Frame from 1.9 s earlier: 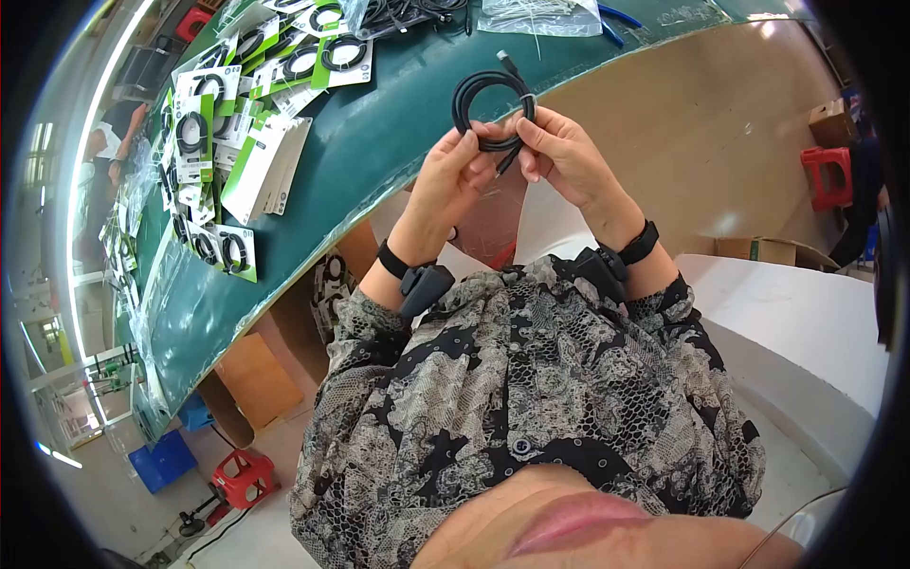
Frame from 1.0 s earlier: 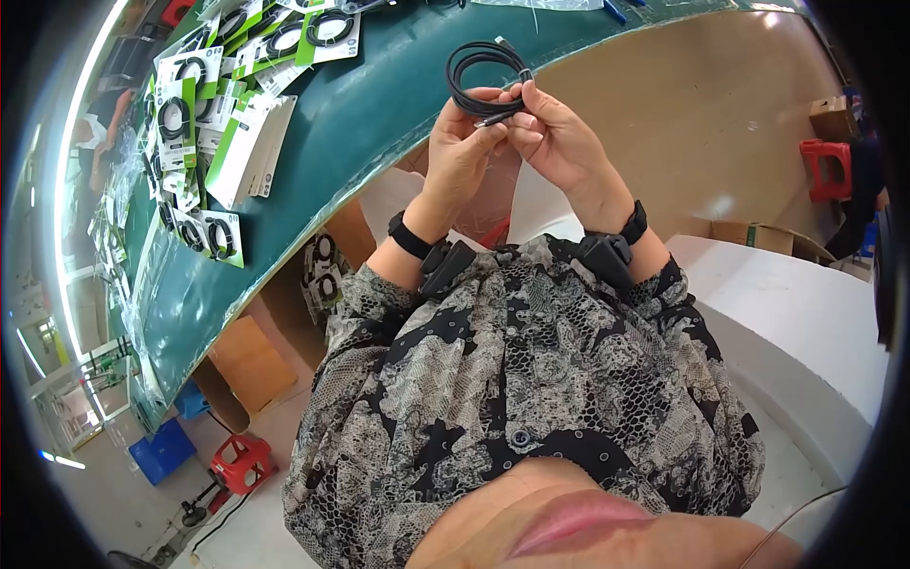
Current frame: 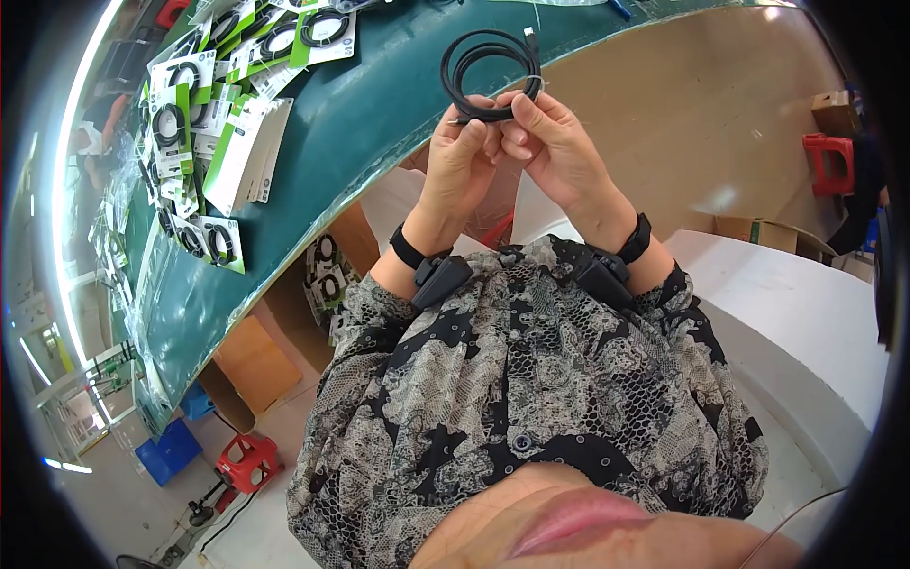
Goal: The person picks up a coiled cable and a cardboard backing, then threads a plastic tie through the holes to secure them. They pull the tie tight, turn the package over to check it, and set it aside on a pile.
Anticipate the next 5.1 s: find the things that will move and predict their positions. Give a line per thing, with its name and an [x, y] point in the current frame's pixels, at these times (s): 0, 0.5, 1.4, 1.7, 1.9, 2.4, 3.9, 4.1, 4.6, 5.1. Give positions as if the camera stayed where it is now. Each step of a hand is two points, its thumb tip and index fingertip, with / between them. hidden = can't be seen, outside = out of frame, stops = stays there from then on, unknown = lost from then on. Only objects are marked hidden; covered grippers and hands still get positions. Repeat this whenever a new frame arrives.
coiled black cable: [491, 75] [492, 87] [483, 90] [456, 86] [461, 76] [466, 68] [466, 116] [467, 128] [463, 160] [464, 156]
left hand: [482, 123]/[486, 104] [486, 107]/[493, 108] [501, 106]/[501, 107] [481, 111]/[478, 110] [490, 118]/[476, 102] [470, 113]/[461, 96] [417, 123]/[446, 112] [430, 141]/[448, 128] [430, 129]/[460, 133] [455, 144]/[450, 148]
right hand: [529, 94]/[500, 97] [523, 94]/[493, 97] [520, 99]/[501, 114] [506, 113]/[492, 132] [486, 103]/[481, 94] [488, 89]/[474, 89] [514, 129]/[501, 143] [505, 123]/[498, 140] [479, 148]/[490, 164] [477, 129]/[485, 146]

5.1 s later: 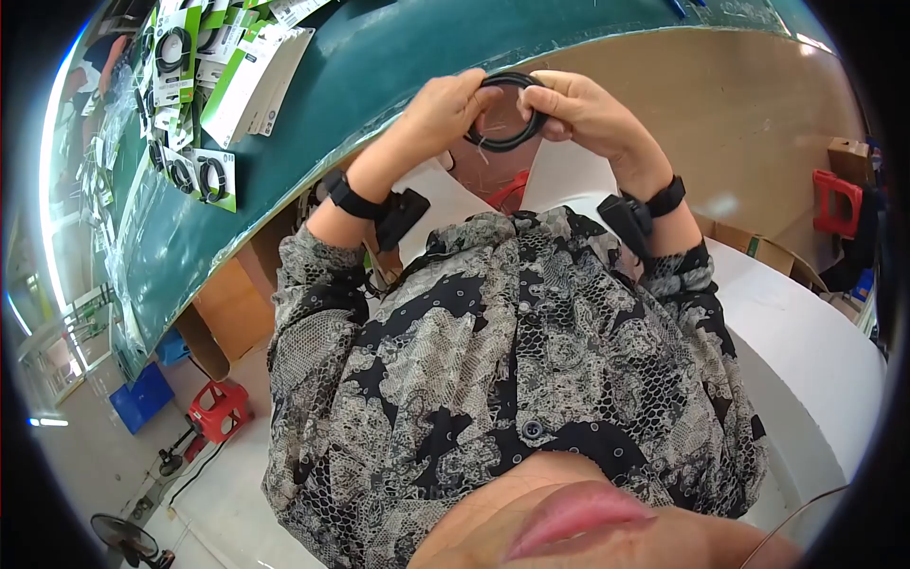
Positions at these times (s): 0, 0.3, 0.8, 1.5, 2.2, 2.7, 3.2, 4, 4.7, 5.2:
coiled black cable: [503, 111] [482, 58] [471, 85] [451, 58] [457, 56] [453, 61] [448, 42] [408, 0] outside [444, 2]
green and white backing card: [243, 85] [243, 85] [243, 84] [437, 69] [446, 68] [456, 73] [453, 51] outside outside outside
thin white plastic tie: hidden hidden hidden hidden hidden hidden hidden [576, 27] [490, 39] [478, 47]
left hand: [495, 97]/[487, 100] [369, 31]/[406, 41] [244, 83]/[274, 75] [439, 73]/[442, 57] [434, 80]/[451, 64] [454, 85]/[458, 78] [446, 60]/[436, 43] [402, 18]/[412, 14] [422, 15]/[448, 14] [434, 19]/[458, 23]
right hand: [525, 85]/[529, 105] [512, 51]/[514, 70] [511, 63]/[507, 84] [479, 51]/[471, 58] [512, 67]/[487, 60] [497, 81]/[488, 73] [507, 56]/[498, 39] [560, 5]/outside [517, 44]/[514, 38] [509, 47]/[503, 39]

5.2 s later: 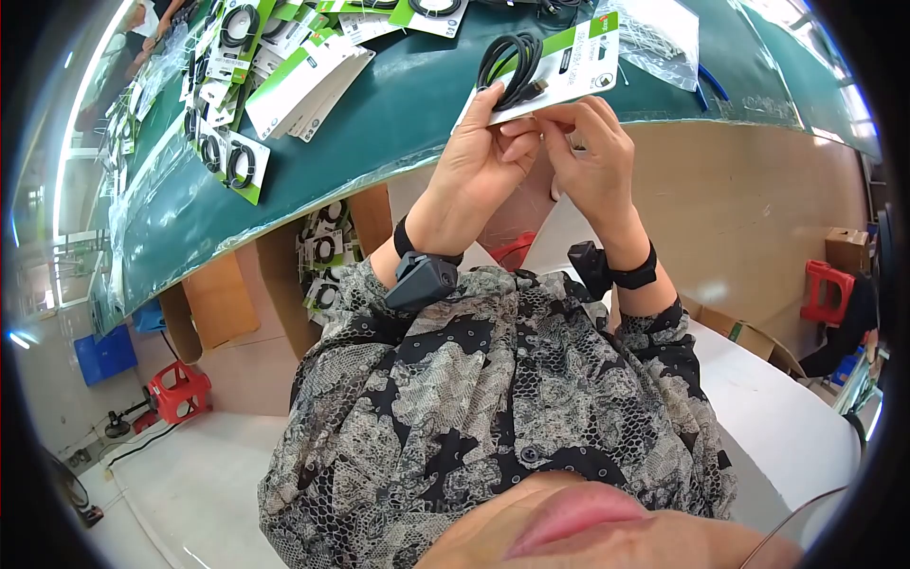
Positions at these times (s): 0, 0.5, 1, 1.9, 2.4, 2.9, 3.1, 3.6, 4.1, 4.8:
coiled black cable: [509, 68] hidden hidden [485, 56] [486, 57] [514, 76] [518, 76] [505, 69] [496, 66] [538, 83]
green and white backing card: [547, 68] [457, 46] [455, 48] [514, 62] [527, 64] [561, 90] [558, 94] [546, 84] [513, 84] [547, 92]
thin white plastic tie: [529, 117] [498, 106] [494, 108] [521, 97] hidden hidden hidden hidden hidden hidden
left hand: [497, 82]/[516, 90] [452, 72]/[469, 72] [450, 72]/[466, 75] [468, 76]/[489, 78] [470, 78]/[496, 79] [493, 88]/[510, 94] [493, 88]/[511, 91] [495, 88]/[518, 89] [493, 94]/[505, 86] [516, 112]/[527, 106]
right hand: [554, 122]/[552, 114] [551, 124]/[548, 116] [544, 119]/[542, 118] [547, 105]/[551, 100] unknown

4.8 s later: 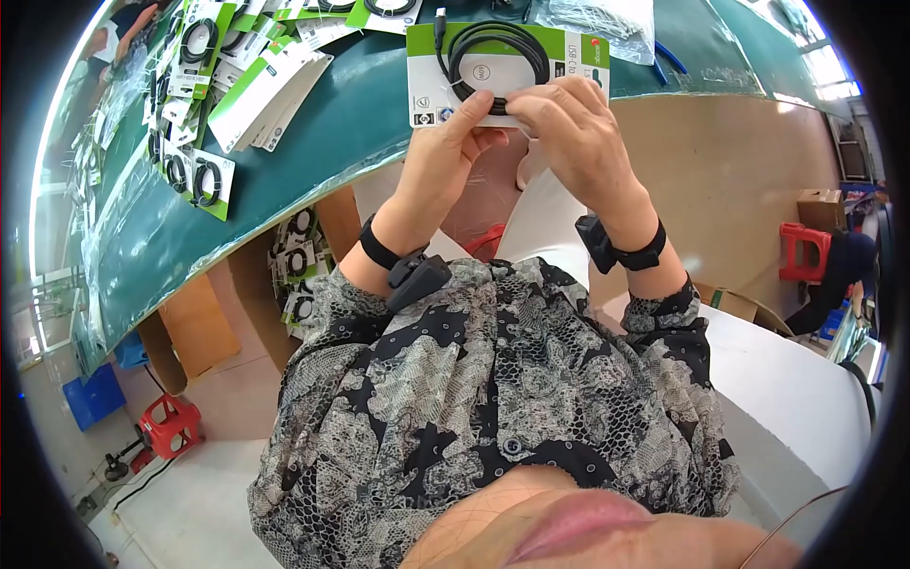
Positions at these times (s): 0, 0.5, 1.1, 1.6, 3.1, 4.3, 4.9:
coiled black cable: [498, 67] [511, 70] [530, 81] [516, 79] [609, 216] [561, 118] [522, 46]
green and white backing card: [508, 75] [516, 70] [530, 85] [520, 86] [577, 169] [560, 93] [516, 51]
left hand: [478, 97]/[488, 92] [490, 99]/[489, 83] [492, 113]/[496, 96] [497, 115]/[496, 101] [536, 170]/[556, 137] [534, 135]/[530, 99] [510, 85]/[503, 70]
right hand: [529, 126]/[517, 112] [525, 148]/[508, 133] [525, 145]/[514, 135] [532, 146]/[526, 135] [524, 193]/[514, 155] [569, 146]/[587, 129] [557, 86]/[558, 74]

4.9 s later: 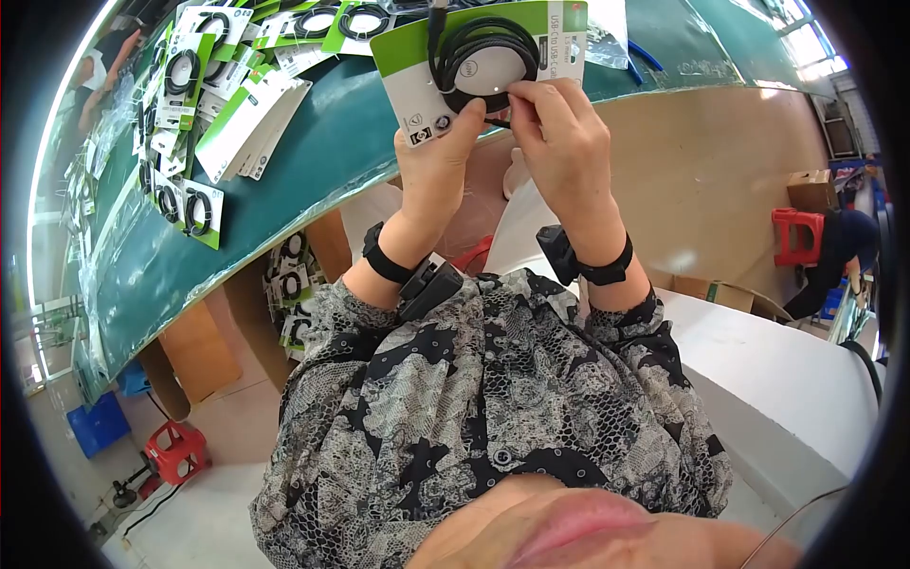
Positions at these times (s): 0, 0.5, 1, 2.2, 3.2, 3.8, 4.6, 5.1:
coiled black cable: [486, 63] [490, 66] [501, 74] [487, 88] [479, 97] [500, 116] [505, 119] [504, 132]
green and white backing card: [481, 68] [482, 69] [493, 81] [506, 88] [490, 101] [511, 118] [512, 120] [525, 125]
thin white plastic tie: [499, 91] [501, 90] hidden [505, 122] [499, 130] [509, 154] [526, 148] [529, 160]
left hand: [477, 103]/[470, 87] [479, 102]/[471, 92] [488, 117]/[480, 112] [478, 121]/[488, 104] [472, 129]/[478, 108] [488, 150]/[493, 128] [468, 144]/[470, 129] [453, 133]/[434, 98]
right hand: [523, 99]/[523, 88] [526, 106]/[523, 91] [515, 100]/[513, 94] [522, 131]/[517, 113] [525, 140]/[529, 123] [524, 151]/[520, 138] [571, 132]/[548, 126] [580, 139]/[553, 132]

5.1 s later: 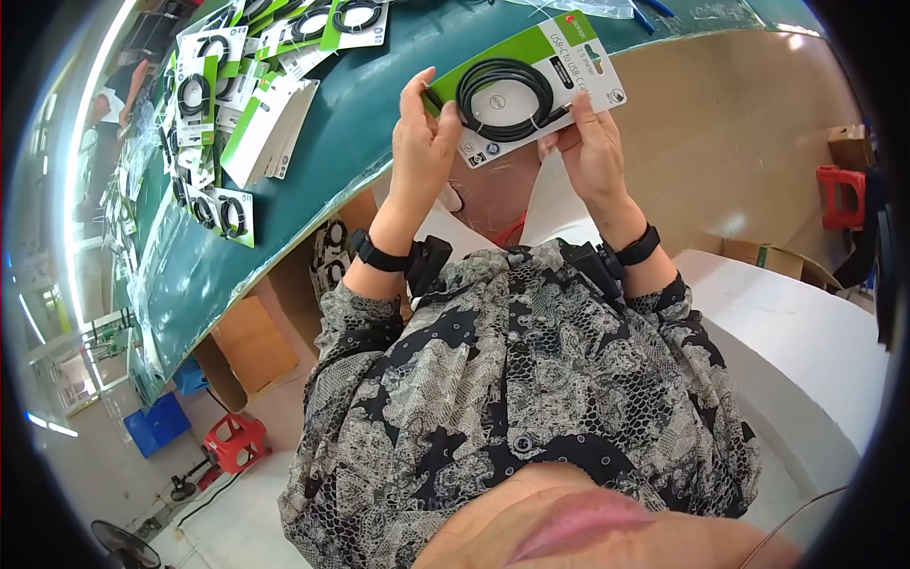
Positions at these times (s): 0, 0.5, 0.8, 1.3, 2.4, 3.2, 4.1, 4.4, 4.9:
coiled black cable: [503, 98] [521, 120] [514, 98] [529, 106] [566, 196] [534, 148] [545, 144] [552, 142] [551, 149]
green and white backing card: [523, 88] [533, 111] [508, 83] [514, 93] [559, 188] [526, 146] [544, 142] [556, 145] [558, 146]
thin white plastic tie: [535, 124] [560, 137] hidden hidden hidden hidden hidden hidden hidden
left hand: [451, 107]/[427, 76] [455, 115]/[461, 91] [473, 111]/[499, 106] [475, 98]/[510, 95] [529, 186]/[542, 178] [501, 166]/[516, 153] [527, 168]/[524, 142] [535, 174]/[533, 149] [522, 162]/[541, 158]
right hand: [585, 94]/[556, 91] [597, 94]/[565, 103] [571, 106]/[587, 79] [528, 146]/[528, 112] [551, 175]/[542, 164] [543, 188]/[534, 164] [540, 170]/[540, 150] [545, 173]/[542, 153] [551, 180]/[538, 159]

